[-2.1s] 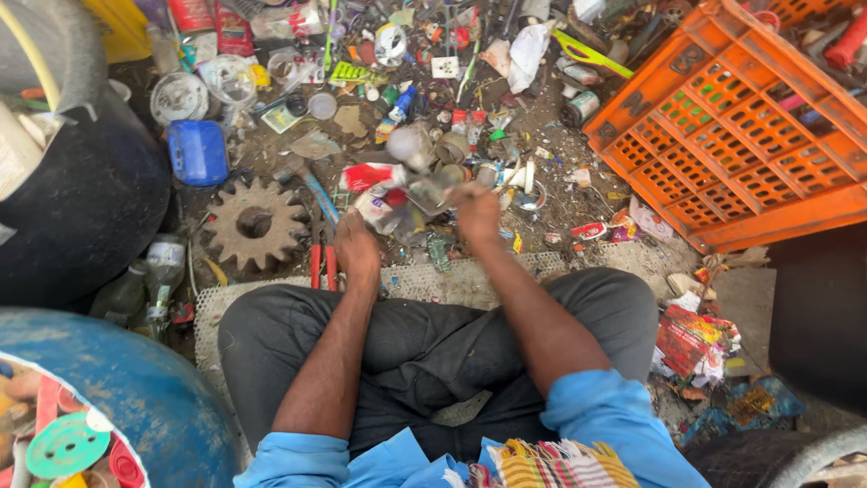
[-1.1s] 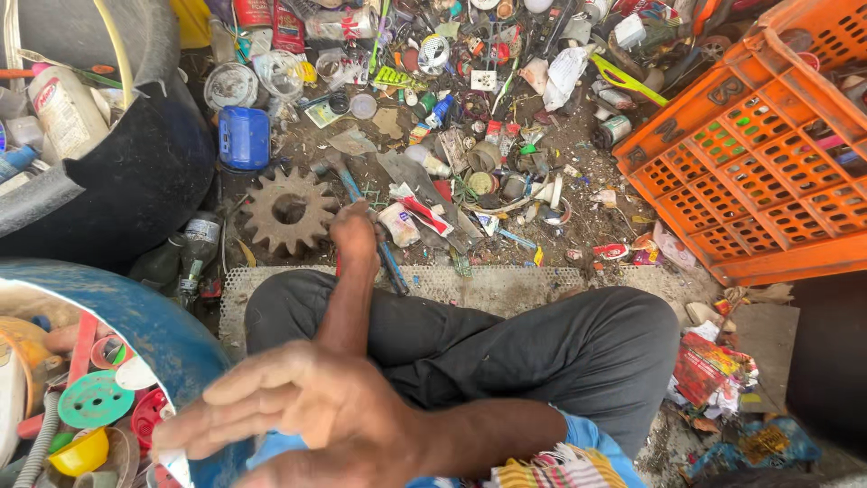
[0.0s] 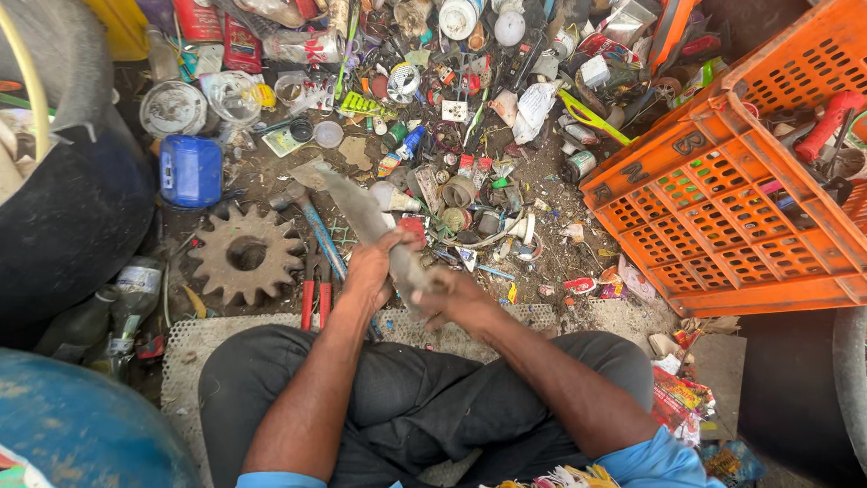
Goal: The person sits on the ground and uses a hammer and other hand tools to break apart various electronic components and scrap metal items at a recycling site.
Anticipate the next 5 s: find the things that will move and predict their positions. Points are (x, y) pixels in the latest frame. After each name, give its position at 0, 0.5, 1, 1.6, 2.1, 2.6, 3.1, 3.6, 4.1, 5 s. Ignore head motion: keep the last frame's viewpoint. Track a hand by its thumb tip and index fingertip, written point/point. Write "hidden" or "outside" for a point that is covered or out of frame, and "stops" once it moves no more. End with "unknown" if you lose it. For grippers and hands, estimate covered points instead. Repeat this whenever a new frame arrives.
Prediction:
long grey plastic strip: (373, 228) (367, 203) (338, 197) (292, 178) (346, 183) (295, 179) (296, 198) (284, 205) (192, 190) outside
bunch of clear plastic cups and lids: hidden (463, 178) (392, 224) (357, 205) (393, 221) (347, 200) (363, 199) (334, 197) hidden hidden
left hand: (397, 227)/(404, 230) (396, 229)/(403, 228) (391, 210)/(373, 202) (360, 193)/(334, 186) (381, 206)/(384, 193) (361, 195)/(342, 185) (351, 199)/(341, 173) (287, 187)/(306, 172) outside (276, 147)/(267, 151)
right hand: (423, 286)/(427, 272) (461, 184)/(471, 166) (443, 221)/(451, 195) (424, 187)/(418, 163) (444, 170)/(441, 168) (400, 164)/(407, 161) (403, 204)/(409, 203) (471, 264)/(481, 231) (441, 245)/(443, 223) (438, 236)/(433, 225)

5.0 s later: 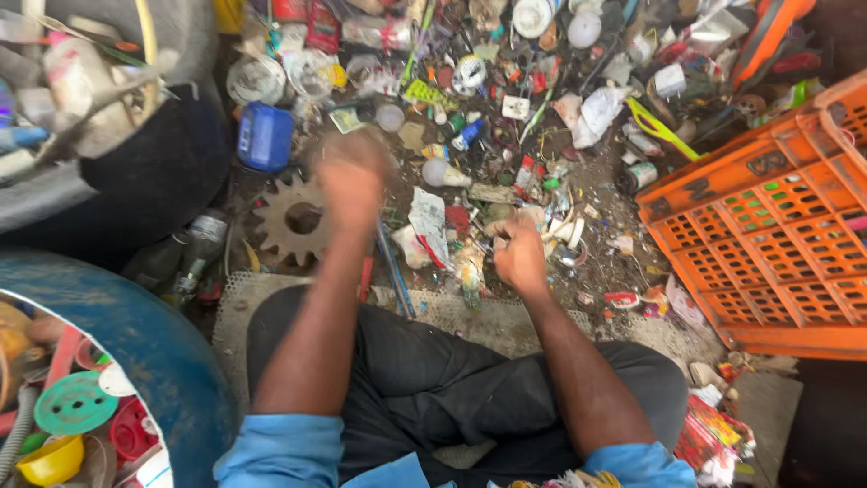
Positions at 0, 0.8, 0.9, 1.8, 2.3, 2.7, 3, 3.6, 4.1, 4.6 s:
red and white wrapper: (429, 226) (528, 237) (514, 245) (468, 159) stops
white paper cup: (409, 247) (409, 247) (409, 247) (492, 233) outside outside hidden hidden hidden hidden
large translucent plastic ring: hidden hidden hidden hidden (547, 243) (536, 201) (551, 219) (497, 227) (498, 236) (485, 262)
left hand: (360, 135)/(350, 138) (389, 197)/(387, 193) (388, 193)/(382, 189) (439, 215)/(435, 211) (432, 220)/(427, 218) (436, 215)/(431, 209) (445, 200)/(435, 184) (460, 217)/(474, 232) (475, 231)/(484, 242) (466, 264)/(457, 275)
right hand: (495, 239)/(491, 227) (535, 229)/(540, 223) (523, 235)/(522, 225) (485, 246)/(502, 210) (762, 185)/(853, 169) (568, 211)/(562, 203) (581, 216)/(581, 205) (533, 208)/(522, 205) (542, 204)/(532, 200) (547, 235)/(553, 208)

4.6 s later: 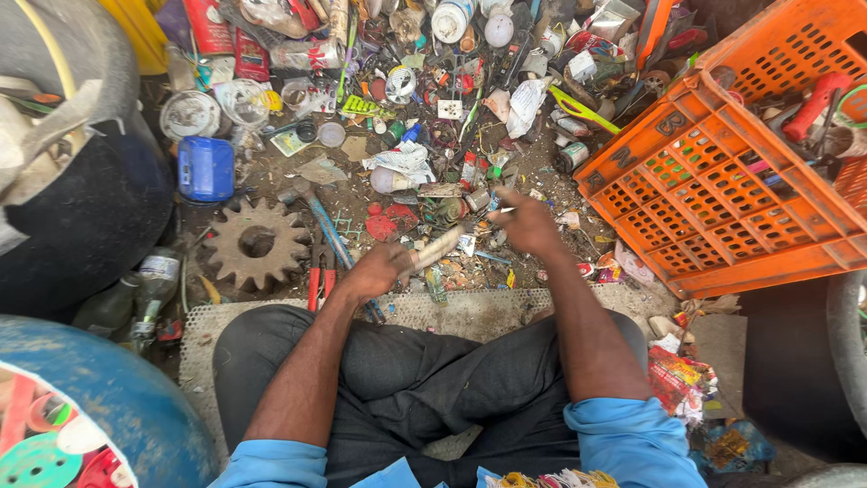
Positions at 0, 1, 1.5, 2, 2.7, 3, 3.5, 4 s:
white light bulb: (387, 179) (387, 179) (387, 179) (387, 179) (387, 179) (387, 179) (407, 161) hidden
dirty translucent plastic scrap: hidden hidden hidden (435, 214) (427, 243) hidden hidden hidden
left hand: (416, 254)/(410, 267) (343, 226)/(344, 225) (347, 205)/(351, 206) (369, 217)/(372, 212) (308, 203)/(312, 198) (313, 196)/(315, 196) (330, 199)/(331, 196) (338, 197)/(333, 191)
right hand: (488, 213)/(490, 187) (470, 201)/(458, 193) (412, 270)/(398, 244) (450, 213)/(449, 199) (425, 242)/(422, 235) (334, 144)/(337, 138) (405, 175)/(404, 154) (845, 329)/outside

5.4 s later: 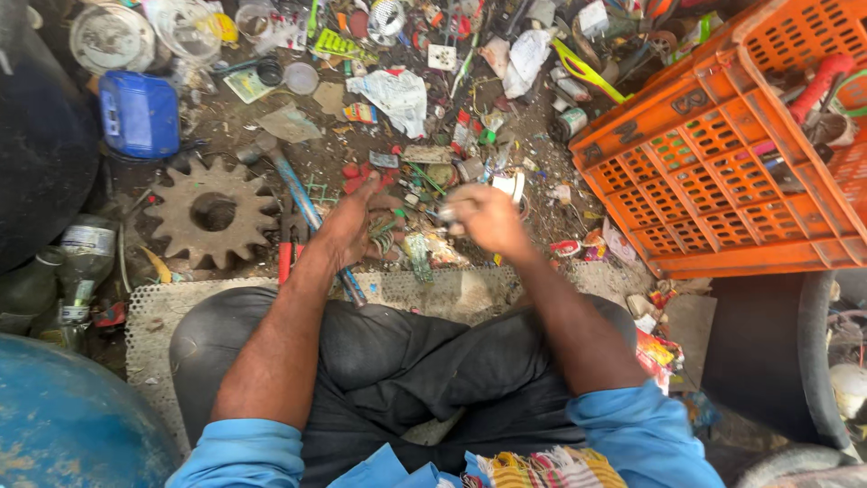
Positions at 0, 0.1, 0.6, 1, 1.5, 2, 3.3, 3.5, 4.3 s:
bunch of small metal rings and springs: (383, 239) (381, 238) hidden hidden hidden hidden (364, 218) (360, 216) (353, 203)
left hand: (370, 173)/(398, 204) (375, 176)/(400, 208) (373, 177)/(401, 203) (363, 174)/(381, 193) (365, 178)/(378, 192) (406, 198)/(409, 199) (362, 176)/(378, 190) (361, 181)/(375, 193) (354, 181)/(357, 176)
right hand: (458, 209)/(451, 210) (436, 203)/(430, 198) (403, 232)/(402, 217) (517, 212)/(506, 211) (475, 229)/(484, 236) (457, 214)/(469, 223) (403, 198)/(407, 172) (447, 180)/(447, 164) (490, 175)/(498, 165)

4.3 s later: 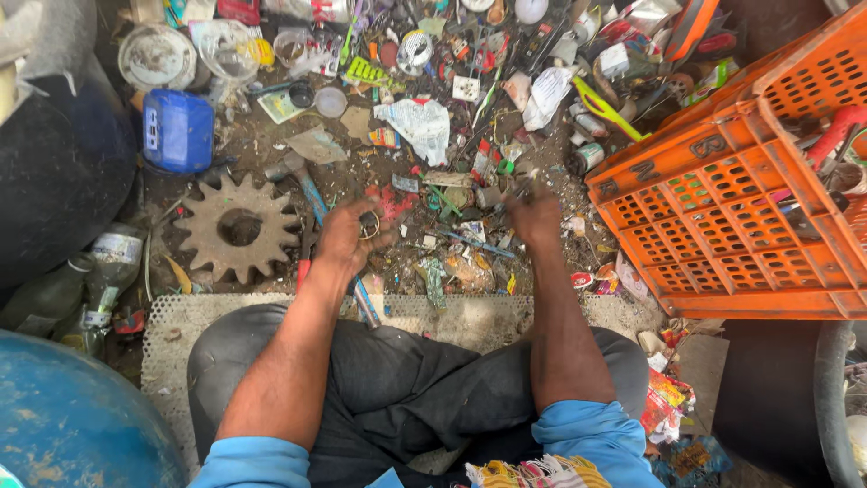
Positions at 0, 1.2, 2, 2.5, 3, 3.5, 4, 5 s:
bunch of small metal rings and springs: (368, 224) (368, 224) (366, 222) (362, 220) (351, 218) (329, 216) (320, 207) (307, 196)
small green cap: hidden (428, 204) (428, 204) (423, 203) (426, 212) (396, 202) (368, 193) hidden
left hand: (371, 203)/(374, 197) (368, 204)/(372, 201) (368, 204)/(367, 201) (362, 199)/(365, 199) (351, 188)/(358, 187) (321, 186)/(321, 184) (311, 188)/(301, 180) (300, 180)/(288, 176)
right hand: (504, 202)/(512, 192) (483, 196)/(489, 189) (473, 185)/(477, 181) (427, 212)/(426, 195) (416, 226)/(421, 213) (397, 272)/(392, 257) (363, 200)/(374, 191) (385, 216)/(382, 216)

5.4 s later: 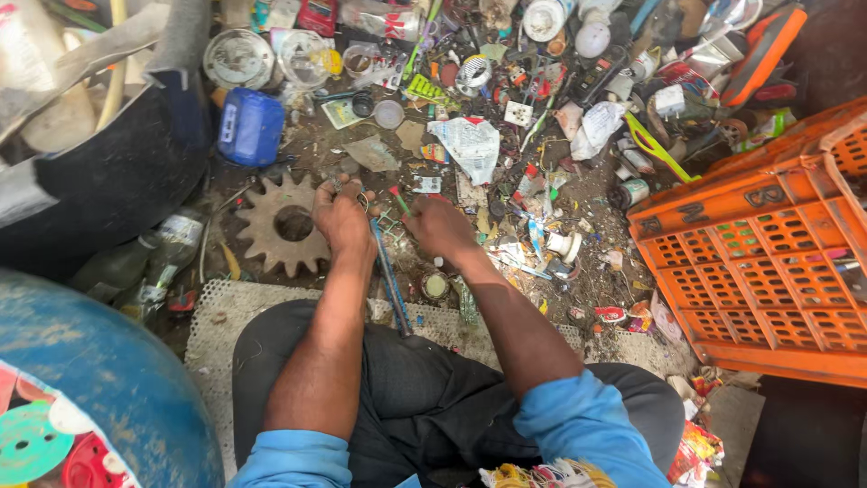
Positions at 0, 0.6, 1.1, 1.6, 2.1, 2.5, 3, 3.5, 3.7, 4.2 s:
bunch of small metal rings and springs: (362, 201) (365, 204) (367, 206) hidden hidden hidden (404, 235) (424, 250) (406, 254) hidden
thin green plastic stick: (402, 203) (419, 225) (433, 243) (416, 246) (400, 249) (494, 215) (534, 225) (498, 237) (506, 226) (502, 225)
left hand: (357, 183)/(348, 180) (353, 186)/(343, 181) (364, 186)/(355, 179) (364, 186)/(357, 181) (370, 188)/(363, 182) (375, 190)/(366, 182) (399, 198)/(417, 210) (435, 254)/(432, 251) (412, 247)/(414, 241) (411, 251)/(407, 252)
right hand: (406, 222)/(412, 215) (380, 229)/(385, 222) (423, 223)/(426, 217) (432, 218)/(438, 212) (418, 243)/(408, 236) (486, 212)/(490, 208) (528, 224)/(525, 219) (501, 241)/(505, 231) (501, 229)/(500, 217) (501, 237)/(503, 233)

